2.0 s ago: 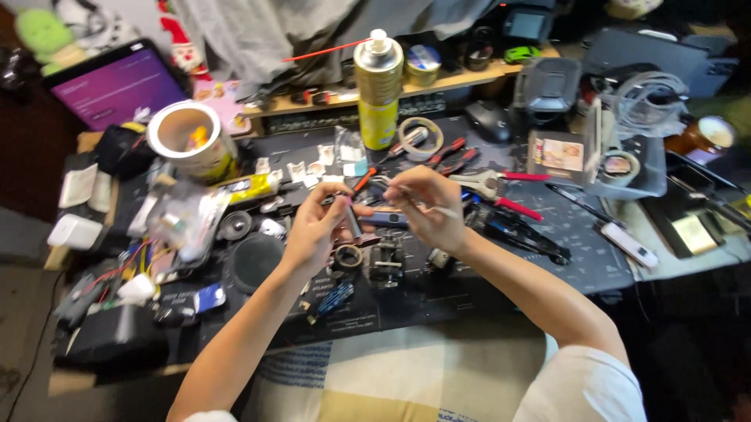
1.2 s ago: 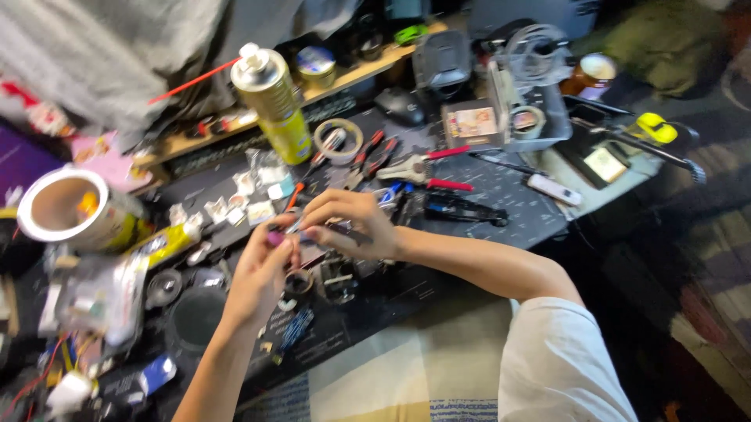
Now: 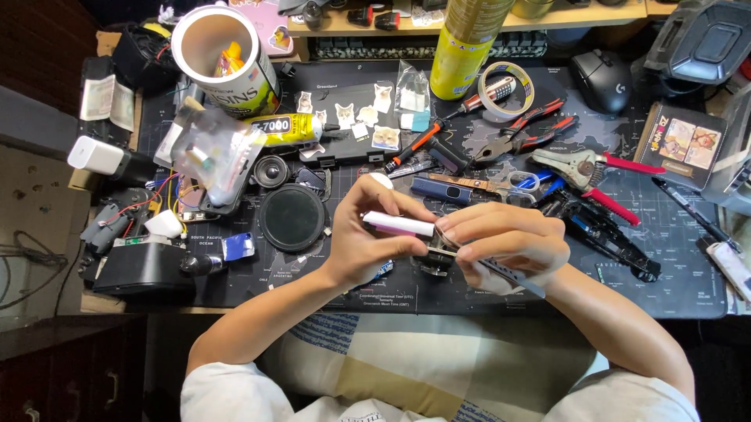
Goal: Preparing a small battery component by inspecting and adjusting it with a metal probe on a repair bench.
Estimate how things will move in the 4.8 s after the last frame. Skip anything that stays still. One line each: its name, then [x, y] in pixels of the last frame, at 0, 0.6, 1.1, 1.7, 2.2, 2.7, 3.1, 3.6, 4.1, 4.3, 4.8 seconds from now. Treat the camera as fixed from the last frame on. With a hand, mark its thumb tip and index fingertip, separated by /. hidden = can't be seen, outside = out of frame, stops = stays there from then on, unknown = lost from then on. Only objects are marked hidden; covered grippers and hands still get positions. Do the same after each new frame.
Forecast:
small pink cylindrical battery: [397, 226] [410, 237] [411, 236] [413, 237] [415, 236] [415, 235] [415, 236] [416, 236] [416, 235] [415, 236] [420, 244]
metal tweezers: [495, 266] [506, 267] [506, 266] [505, 266] [504, 264] [506, 264] [505, 262] [506, 261] [507, 261] [504, 261] [512, 261]
white adhesive strip: [398, 222] [423, 238] [424, 237] [425, 238] [427, 237] [428, 237] [427, 236] [428, 236] [428, 236] [427, 235] hidden
left hand: [430, 250]/[399, 215] [433, 261]/[417, 241] stops
right hand: [455, 258]/[458, 257] [462, 275]/[463, 265] [463, 284]/[458, 265] [460, 282]/[457, 264] [456, 274]/[458, 262] [459, 273]/[461, 262] [457, 270]/[460, 261] [459, 267]/[461, 260] [459, 267]/[463, 261] [458, 268]/[461, 261] [466, 270]/[472, 261]

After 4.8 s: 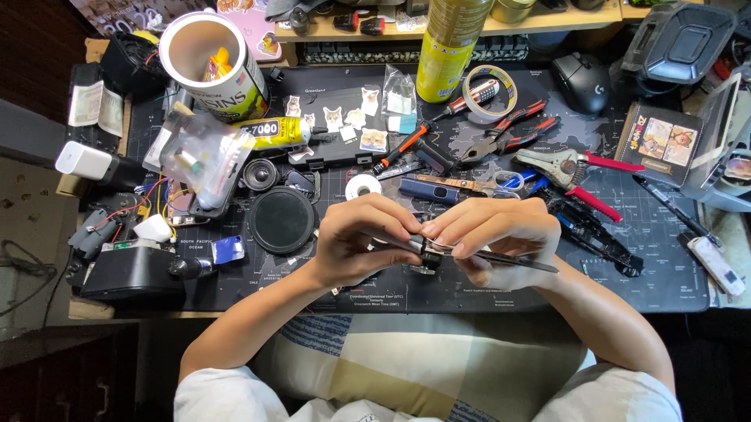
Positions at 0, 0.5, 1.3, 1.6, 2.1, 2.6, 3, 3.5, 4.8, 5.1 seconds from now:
small pink cylindrical battery: [404, 241] [406, 242] [407, 241] [407, 242] [407, 241] [407, 244] [404, 257] [404, 264] stops
metal tweezers: [492, 256] [492, 260] [494, 257] [494, 257] [492, 258] [494, 261] [496, 276] [494, 283] stops
left hand: [421, 254]/[406, 237] [422, 255]/[411, 247] [423, 252]/[411, 246] [425, 253]/[411, 246] [424, 252]/[412, 243] [422, 257]/[410, 245] [417, 277]/[412, 254] [413, 287]/[412, 264] stops
right hand: [449, 265]/[453, 256] [450, 256]/[452, 254] [449, 252]/[453, 249] [448, 253]/[454, 251] [447, 254]/[452, 249] [452, 263]/[457, 256] [452, 287]/[457, 278] [449, 296]/[451, 290] stops

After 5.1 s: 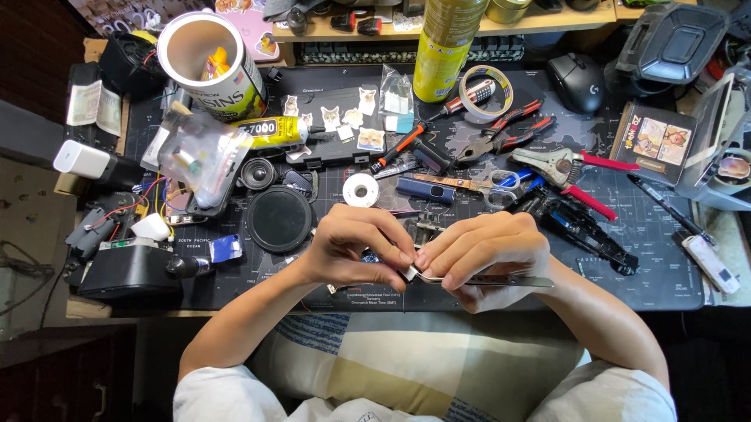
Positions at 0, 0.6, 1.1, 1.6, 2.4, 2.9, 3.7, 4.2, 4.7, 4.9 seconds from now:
small pink cylindrical battery: [400, 265] [401, 265] [401, 265] [401, 265] [401, 266] [401, 266] [404, 227] [405, 225] [386, 219] [377, 193]
metal tweezers: [488, 280] [488, 280] [488, 280] [486, 279] [487, 281] [487, 281] [469, 241] [464, 241] [449, 231] [519, 258]
white adhesive strip: [410, 273] [409, 273] [409, 273] [409, 272] [410, 274] [409, 273] hidden hidden [399, 223] [452, 280]
left hand: [408, 286]/[407, 266] [408, 287]/[406, 267] [407, 287]/[406, 266] [408, 286]/[406, 267] [409, 288]/[407, 268] [409, 287]/[406, 268] [413, 226]/[408, 227] [405, 232]/[413, 233] [406, 208]/[404, 191] [402, 192]/[393, 171]
right hand: [445, 296]/[446, 291] [445, 294]/[446, 290] [444, 296]/[446, 289] [443, 292]/[444, 288] [444, 292]/[446, 288] [439, 289]/[443, 289] [431, 225]/[426, 215] [428, 216]/[425, 216] [423, 231]/[416, 228] [476, 265]/[485, 258]

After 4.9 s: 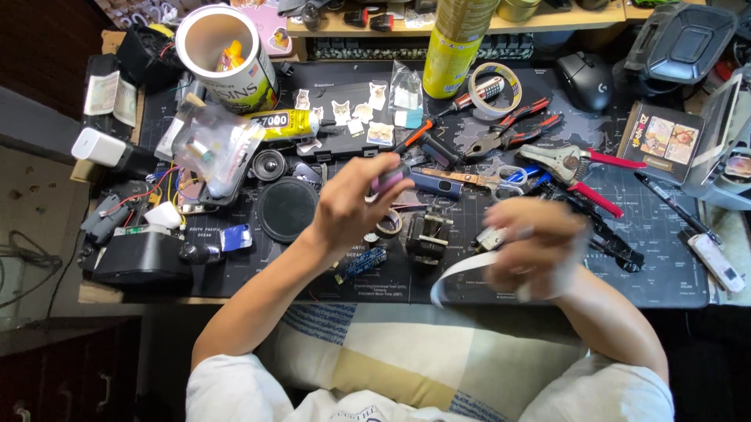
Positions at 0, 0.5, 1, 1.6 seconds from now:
small pink cylindrical battery: [387, 182] [390, 256] [309, 329] [271, 370]
metal tweezers: [526, 246] [464, 240] [362, 324] [340, 354]
white adhesive strip: [460, 267] [408, 225] [303, 316] hidden
left hand: [412, 181]/[403, 160] [419, 272]/[417, 215] [298, 309]/[308, 300] [234, 390]/[247, 376]
right hand: [483, 253]/[492, 246] [442, 223]/[439, 227] [316, 327]/[319, 319] [292, 352]/[292, 338]

